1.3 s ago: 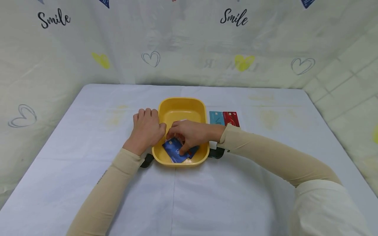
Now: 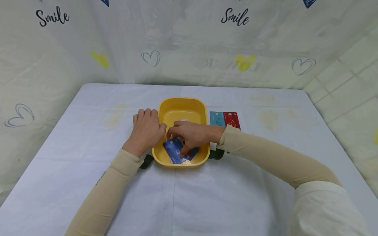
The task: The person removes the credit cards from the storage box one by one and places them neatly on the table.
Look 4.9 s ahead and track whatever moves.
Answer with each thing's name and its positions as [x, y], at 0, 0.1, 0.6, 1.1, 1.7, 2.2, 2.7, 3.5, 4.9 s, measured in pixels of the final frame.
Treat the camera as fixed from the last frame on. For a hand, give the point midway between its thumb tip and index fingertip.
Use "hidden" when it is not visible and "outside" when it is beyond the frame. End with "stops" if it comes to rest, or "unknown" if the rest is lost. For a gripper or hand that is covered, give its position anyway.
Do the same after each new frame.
right hand: [178, 149] [178, 149] [178, 149] [179, 150] [179, 150] [179, 150] [179, 148] [177, 146] [181, 138]

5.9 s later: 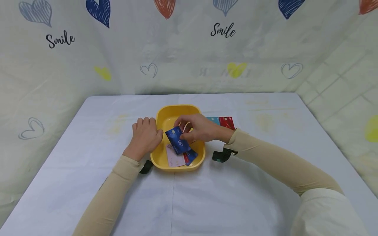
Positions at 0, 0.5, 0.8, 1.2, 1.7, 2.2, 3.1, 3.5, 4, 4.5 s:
blue VIP card: [178, 140] [180, 138] [182, 136] [185, 134] [189, 131] [195, 129] [205, 123] [210, 119] [218, 114] [224, 110]
right hand: [183, 134] [187, 131] [189, 129] [192, 127] [197, 124] [203, 121] [216, 113] [221, 109] [230, 104] [236, 101]

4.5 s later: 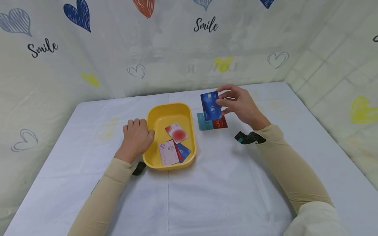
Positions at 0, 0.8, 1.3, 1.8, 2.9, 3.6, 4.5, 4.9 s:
blue VIP card: [211, 106] [223, 103] [228, 104] [231, 106] [232, 114] [233, 115] stops
right hand: [222, 96] [234, 93] [239, 95] [241, 99] [242, 106] [240, 107] stops

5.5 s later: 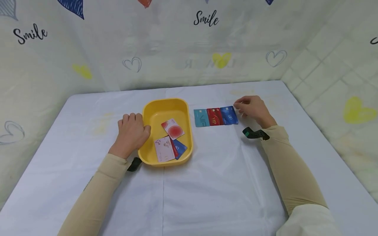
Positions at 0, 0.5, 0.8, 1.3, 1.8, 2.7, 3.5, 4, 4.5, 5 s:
right hand: [240, 104] [233, 101] [230, 99] [222, 101] [212, 104] [199, 109] [185, 115] [176, 121] [168, 126] [163, 132]

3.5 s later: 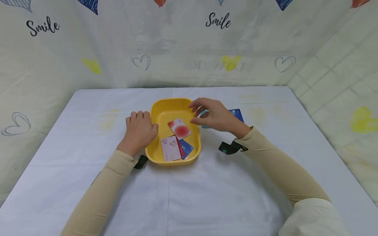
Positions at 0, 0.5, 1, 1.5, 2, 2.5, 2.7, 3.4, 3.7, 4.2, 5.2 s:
right hand: [195, 116] [185, 121] [177, 126] [172, 132] [169, 136] [171, 141] [171, 141] [172, 143] stops

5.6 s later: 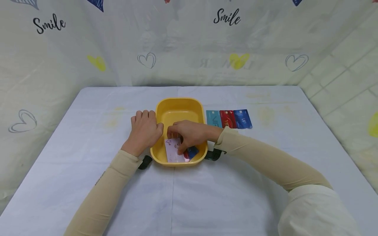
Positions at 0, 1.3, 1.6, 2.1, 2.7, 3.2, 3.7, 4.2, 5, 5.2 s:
pale pink floral card: [174, 150] [173, 146] [173, 143] [173, 139] [174, 137] [174, 135] [174, 133] [173, 131] [177, 128] [179, 127]
right hand: [177, 146] [176, 139] [176, 137] [177, 133] [178, 130] [178, 128] [178, 125] [178, 124] [183, 120] [185, 119]

